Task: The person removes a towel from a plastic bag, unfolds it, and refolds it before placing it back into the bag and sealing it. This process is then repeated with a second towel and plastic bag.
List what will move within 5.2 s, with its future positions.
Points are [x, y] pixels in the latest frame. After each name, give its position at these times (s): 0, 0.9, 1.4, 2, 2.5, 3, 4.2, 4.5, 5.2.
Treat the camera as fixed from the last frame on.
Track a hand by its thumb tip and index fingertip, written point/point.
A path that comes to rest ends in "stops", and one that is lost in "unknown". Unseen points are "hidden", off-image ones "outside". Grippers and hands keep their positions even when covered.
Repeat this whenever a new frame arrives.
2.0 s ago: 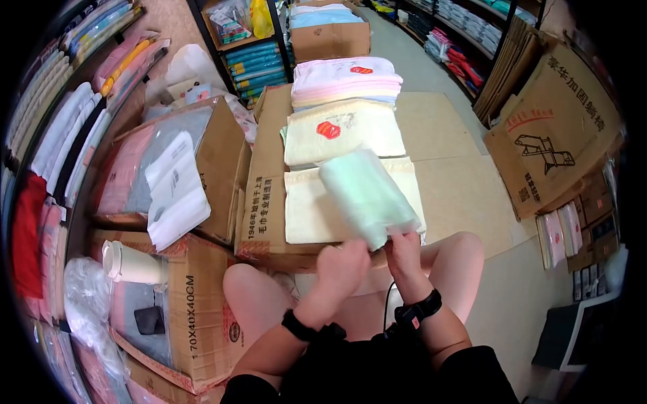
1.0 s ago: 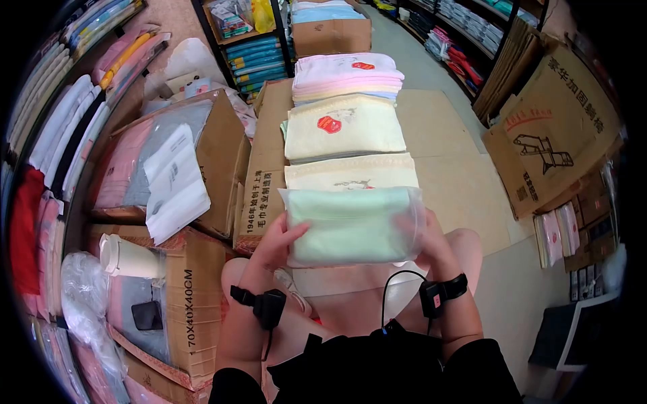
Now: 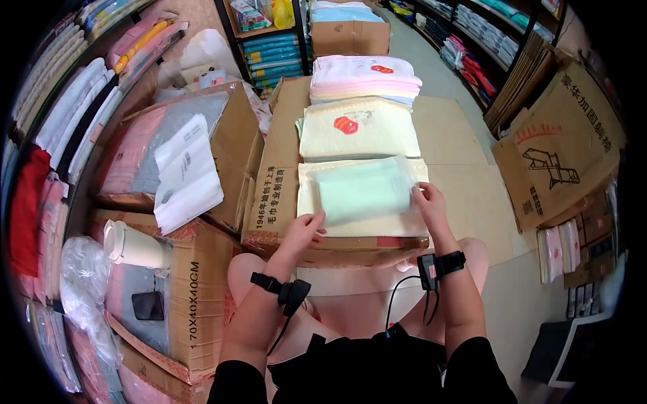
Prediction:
green towel in plastic bag: [364, 192] [364, 206] [391, 212] [380, 246] [373, 247] [377, 246] [377, 245] [382, 256] [377, 264]
left hand: [320, 210]/[321, 217] [347, 223]/[333, 191] [380, 240]/[378, 201] [361, 227]/[359, 207] [335, 214]/[341, 201] [352, 227]/[359, 223] [363, 233]/[364, 217] [376, 239]/[370, 235] [382, 248]/[372, 246]
right hand: [414, 187]/[416, 184] [406, 208]/[409, 217] [406, 213]/[393, 214] [411, 227]/[406, 201] [408, 219]/[407, 209] [409, 222]/[404, 212] [398, 228]/[392, 227] [396, 234]/[394, 231] [386, 242]/[388, 240]

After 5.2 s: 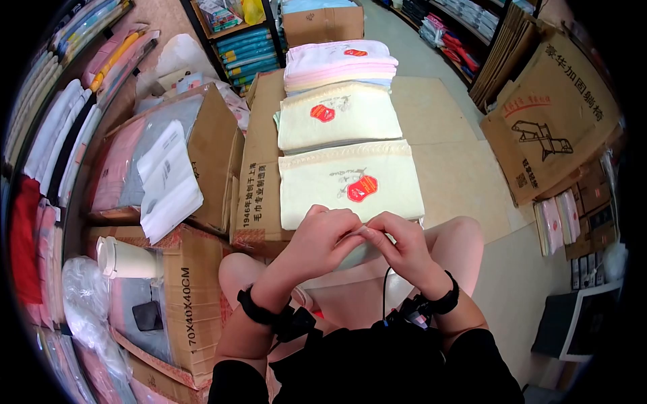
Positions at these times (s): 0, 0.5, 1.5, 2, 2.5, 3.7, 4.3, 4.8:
green towel in plastic bag: [359, 254] [370, 248] [358, 264] [364, 247] [351, 250] [368, 248] [361, 227] [342, 239]
left hand: [362, 237]/[352, 236] [345, 253]/[335, 250] [353, 253]/[344, 249] [313, 265]/[311, 256] [339, 242]/[346, 235] [357, 231]/[353, 230] [318, 218]/[315, 192] [315, 216]/[324, 216]
right hand: [365, 230]/[368, 228] [392, 223]/[393, 223] [363, 241]/[366, 239] [402, 208]/[401, 215] [363, 225]/[371, 211] [380, 221]/[392, 218] [409, 187]/[407, 199] [385, 203]/[395, 199]

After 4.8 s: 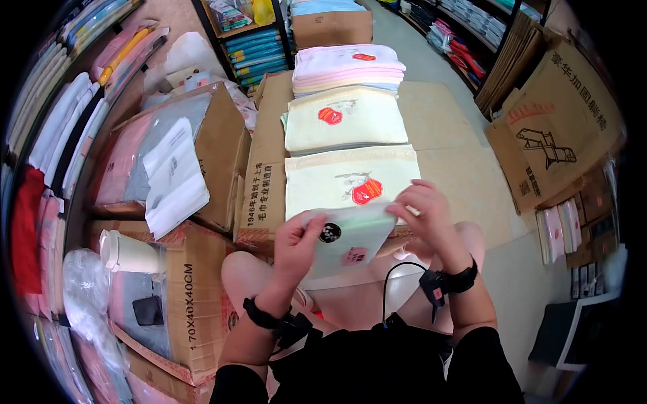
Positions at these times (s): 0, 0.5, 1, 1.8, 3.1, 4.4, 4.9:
green towel in plastic bag: [346, 240] [349, 204] [361, 196] hidden [242, 100] stops
pale yellow towel: [352, 181] [352, 181] [352, 181] [352, 181] [336, 184] [355, 185] [340, 187]
left hand: [321, 216]/[330, 216] [319, 222]/[330, 217] [342, 241]/[342, 226] [330, 258]/[342, 244] [292, 189]/[300, 196] [293, 192]/[303, 195] [299, 199]/[305, 198]
right hand: [390, 206]/[399, 203] [370, 209]/[367, 198] [379, 213]/[377, 206] [308, 121]/[294, 114] [321, 196]/[323, 191] [422, 188]/[419, 183] [356, 209]/[348, 186]

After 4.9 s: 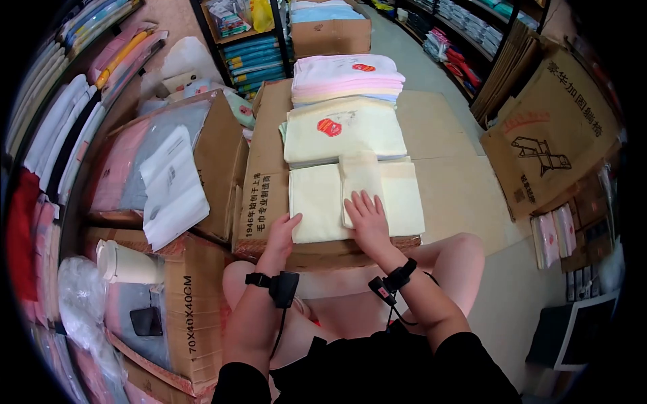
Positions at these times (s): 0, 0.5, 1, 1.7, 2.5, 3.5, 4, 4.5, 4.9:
pale yellow towel: [342, 200] [338, 199] [360, 187] [354, 193] [361, 204] [353, 189] [316, 205] [315, 205] [311, 199]
left hand: [299, 211]/[304, 210] [310, 203]/[306, 197] [364, 223]/[358, 202] [358, 217]/[350, 222] [324, 212]/[323, 193] [326, 189]/[321, 182] [325, 192]/[316, 189] [321, 202]/[311, 202] [324, 199]/[317, 202]
right hand: [356, 221]/[348, 198] [353, 223]/[348, 201] [373, 218]/[374, 221] [354, 188]/[353, 159] [386, 178]/[379, 169] [380, 178]/[392, 172] [333, 215]/[331, 188] [338, 202]/[332, 181] [340, 172]/[335, 158]

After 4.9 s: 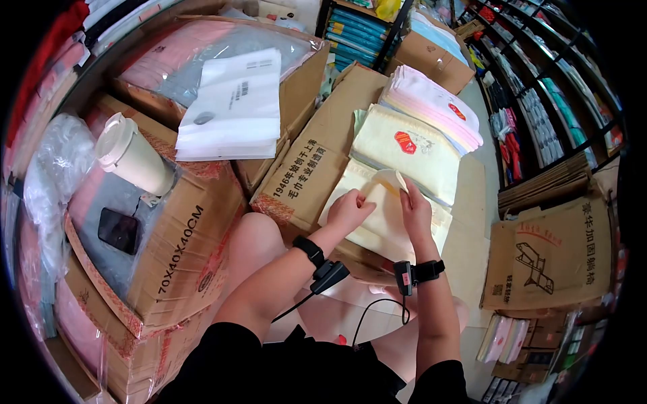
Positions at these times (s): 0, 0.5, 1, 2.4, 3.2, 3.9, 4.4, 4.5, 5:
pale yellow towel: [387, 206] [388, 212] [394, 214] [396, 220] [398, 223] [396, 225] [399, 219] [399, 219] [428, 224]
left hand: [372, 205]/[362, 203] [373, 206]/[364, 205] [365, 215]/[358, 214] [374, 191]/[373, 197] [373, 195]/[368, 204] [376, 205]/[372, 206] [375, 215]/[363, 218] [371, 215]/[364, 217] [399, 231]/[398, 217]
right hand: [403, 191]/[405, 176] [399, 199]/[399, 182] [388, 210]/[386, 193] [421, 226]/[423, 216] [432, 217]/[435, 223] [424, 237]/[428, 236] [420, 229]/[424, 231] [421, 227]/[423, 226] [459, 233]/[451, 221]

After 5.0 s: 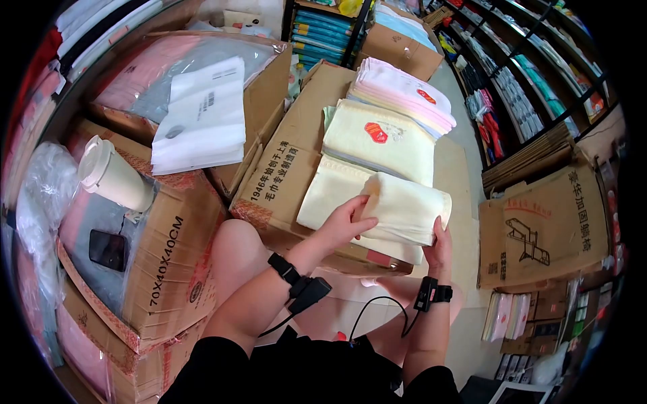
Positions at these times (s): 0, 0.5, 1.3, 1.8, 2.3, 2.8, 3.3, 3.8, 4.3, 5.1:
pale yellow towel: [406, 209] [395, 208] [387, 207] [383, 208] [378, 216] [380, 220] [383, 218] [370, 213] [375, 217] [396, 254]
left hand: [376, 219]/[375, 206] [366, 209]/[366, 201] [352, 192]/[350, 194] [357, 215]/[354, 212] [360, 219]/[354, 214] [360, 215]/[357, 216] [361, 200]/[361, 199] [342, 197]/[346, 197] [350, 204]/[350, 201] [395, 252]/[388, 209]
right hand: [440, 215]/[431, 204] [423, 213]/[424, 206] [377, 224]/[395, 192] [399, 190]/[400, 178] [386, 202]/[384, 188] [373, 225]/[373, 208] [408, 244]/[421, 220] [399, 224]/[405, 219] [426, 215]/[426, 222] [411, 250]/[410, 219]

